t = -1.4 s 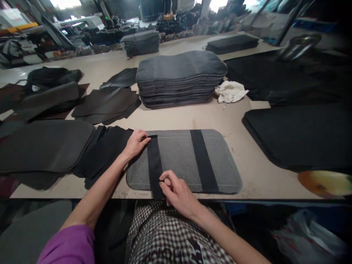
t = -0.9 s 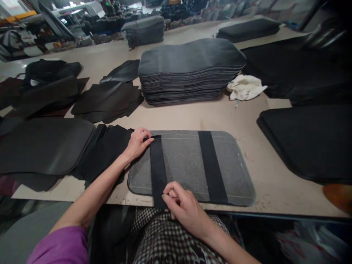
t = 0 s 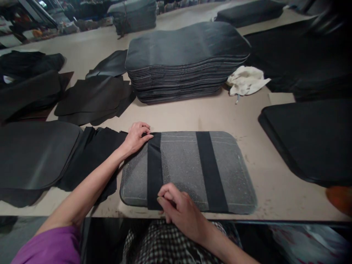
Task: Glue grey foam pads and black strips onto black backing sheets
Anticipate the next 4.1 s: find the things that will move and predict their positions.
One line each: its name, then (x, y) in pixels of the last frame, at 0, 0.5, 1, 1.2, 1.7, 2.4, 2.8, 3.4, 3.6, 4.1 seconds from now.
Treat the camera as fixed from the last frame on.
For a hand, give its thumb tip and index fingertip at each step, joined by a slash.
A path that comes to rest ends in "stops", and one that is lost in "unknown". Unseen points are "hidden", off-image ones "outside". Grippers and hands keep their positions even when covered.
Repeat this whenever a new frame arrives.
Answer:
left hand: (152, 136)/(149, 136) (152, 136)/(149, 136) (155, 143)/(157, 142) (155, 153)/(156, 145) (155, 156)/(156, 143) (155, 157)/(156, 142) (157, 154)/(156, 142) (226, 210)/(226, 205) (230, 214)/(229, 208) (224, 212)/(223, 206)
right hand: (161, 197)/(160, 201) (159, 199)/(159, 201) (155, 202)/(157, 201) (151, 203)/(154, 203) (150, 203)/(151, 203) (148, 207)/(150, 205) (206, 230)/(195, 228) (276, 231)/(262, 220) (265, 228)/(255, 217) (261, 224)/(250, 216)

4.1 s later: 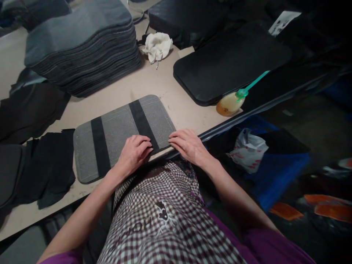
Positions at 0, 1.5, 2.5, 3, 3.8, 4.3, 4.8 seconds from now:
glue bottle with green nozzle: (231, 103) (231, 103) (231, 103) (231, 103) (230, 101) (264, 89) (269, 81)
left hand: (151, 150)/(153, 147) (133, 104)/(133, 105) (131, 102)/(134, 103) (128, 99)/(128, 89) (134, 125)/(137, 119) (153, 123)/(157, 119) (184, 98)/(183, 90)
right hand: (172, 144)/(167, 144) (171, 142)/(168, 143) (172, 142)/(168, 143) (179, 138)/(172, 140) (220, 102)/(240, 90) (253, 88)/(277, 84) (254, 82)/(295, 72)

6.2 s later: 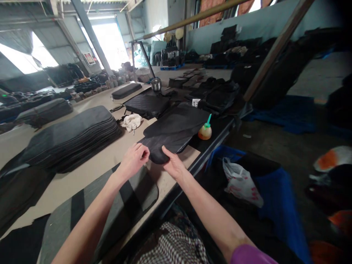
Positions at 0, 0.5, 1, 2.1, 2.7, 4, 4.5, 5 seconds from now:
black backing sheet: (169, 133) (153, 142) (131, 180) (79, 207) (98, 215) (97, 215) (106, 210) (106, 208)
left hand: (146, 152)/(148, 154) (128, 157)/(134, 155) (77, 191)/(88, 179) (12, 263)/(15, 256) (49, 261)/(29, 260) (50, 263)/(32, 262) outside outside
right hand: (161, 146)/(161, 145) (146, 159)/(141, 156) (179, 159)/(175, 159) (132, 177)/(139, 175) (142, 181)/(149, 180) (143, 181)/(150, 182) (143, 183)/(153, 179) (143, 182)/(153, 178)

